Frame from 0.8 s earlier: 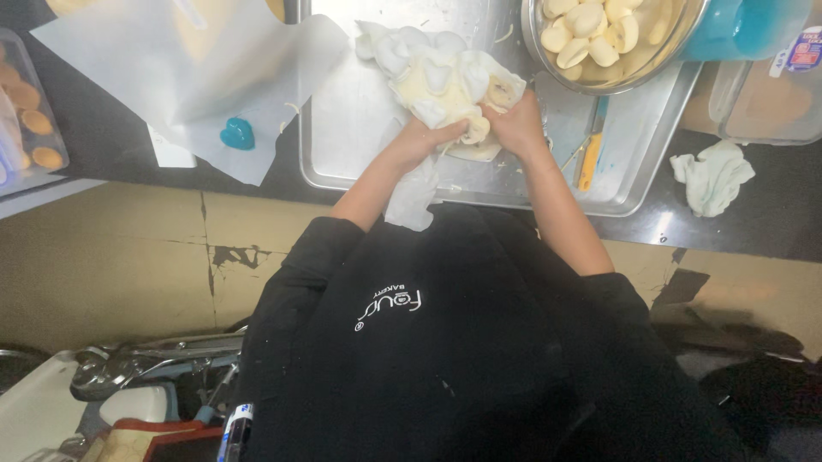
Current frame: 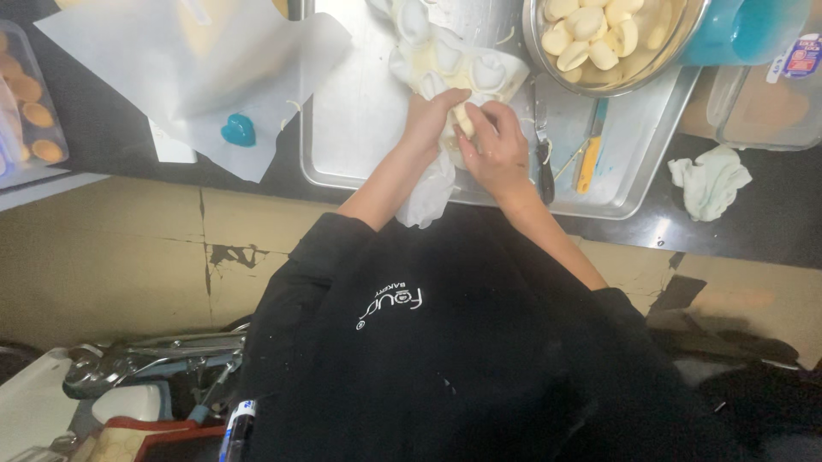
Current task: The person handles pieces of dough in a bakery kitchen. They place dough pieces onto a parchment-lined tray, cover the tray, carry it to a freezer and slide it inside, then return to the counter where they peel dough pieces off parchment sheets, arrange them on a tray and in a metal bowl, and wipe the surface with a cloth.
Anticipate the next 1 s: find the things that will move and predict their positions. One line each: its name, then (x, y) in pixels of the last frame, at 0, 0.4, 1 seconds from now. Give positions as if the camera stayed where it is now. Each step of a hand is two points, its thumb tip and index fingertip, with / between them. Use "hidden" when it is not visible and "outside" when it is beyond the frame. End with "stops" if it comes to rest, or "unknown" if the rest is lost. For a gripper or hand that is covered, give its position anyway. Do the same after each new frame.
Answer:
cream-colored molded dough piece: (464, 119) (504, 109) (549, 122)
left hand: (463, 91)/(461, 77) (459, 83)/(458, 66) (445, 83)/(448, 67)
right hand: (460, 132)/(472, 107) (491, 114)/(502, 86) (534, 126)/(545, 101)

